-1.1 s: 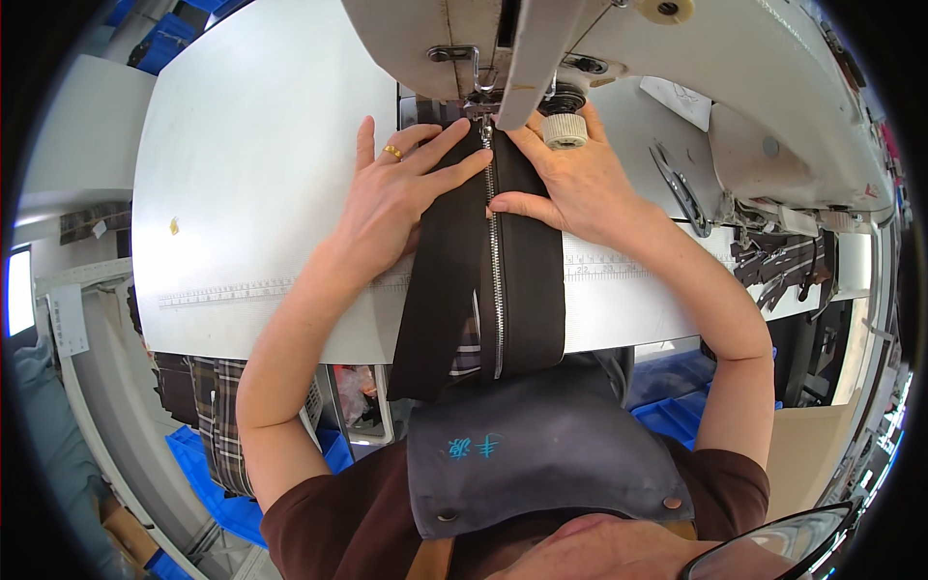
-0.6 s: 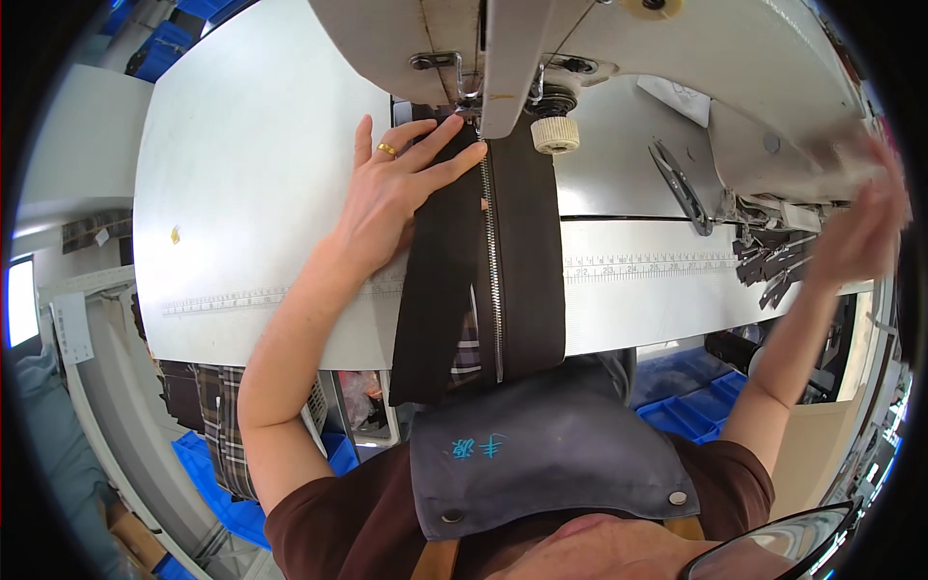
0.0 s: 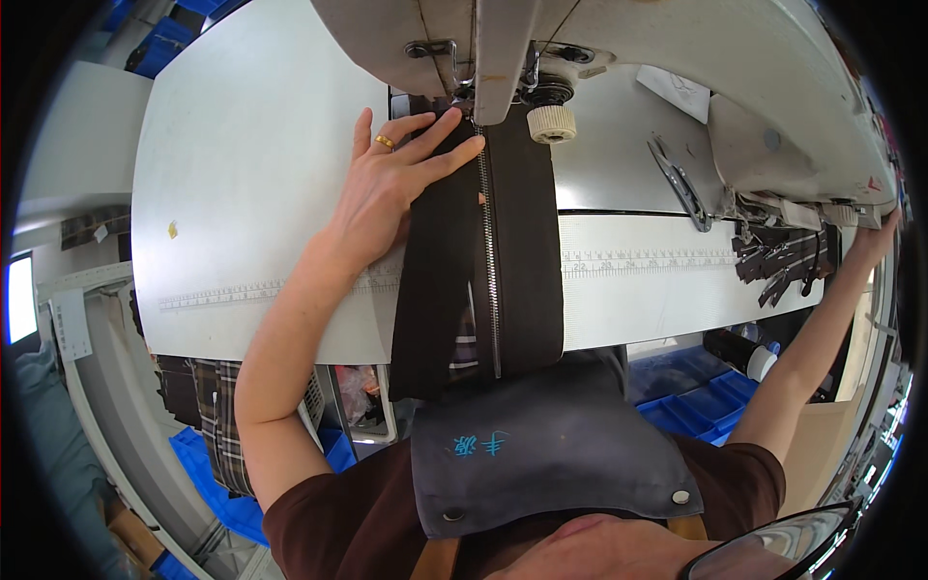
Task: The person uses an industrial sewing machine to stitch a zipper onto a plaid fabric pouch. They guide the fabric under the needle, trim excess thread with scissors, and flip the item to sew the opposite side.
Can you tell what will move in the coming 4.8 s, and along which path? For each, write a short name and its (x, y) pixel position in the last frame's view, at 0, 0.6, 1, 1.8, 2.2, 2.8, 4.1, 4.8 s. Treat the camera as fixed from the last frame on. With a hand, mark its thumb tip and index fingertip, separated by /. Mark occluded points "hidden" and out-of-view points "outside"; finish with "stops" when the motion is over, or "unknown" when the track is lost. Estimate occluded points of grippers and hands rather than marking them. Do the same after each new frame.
left hand: (420, 183)/(482, 140) (415, 182)/(481, 137) (451, 190)/(479, 140) (443, 185)/(481, 139) (445, 182)/(476, 141) (426, 179)/(466, 155) (414, 177)/(473, 156) (411, 156)/(468, 132)
right hand: (897, 209)/(888, 190) (529, 114)/(511, 96) (519, 125)/(529, 114) (511, 88)/(496, 102) (486, 128)/(496, 114) (484, 128)/(499, 117) (526, 152)/(493, 133) (540, 140)/(487, 112)

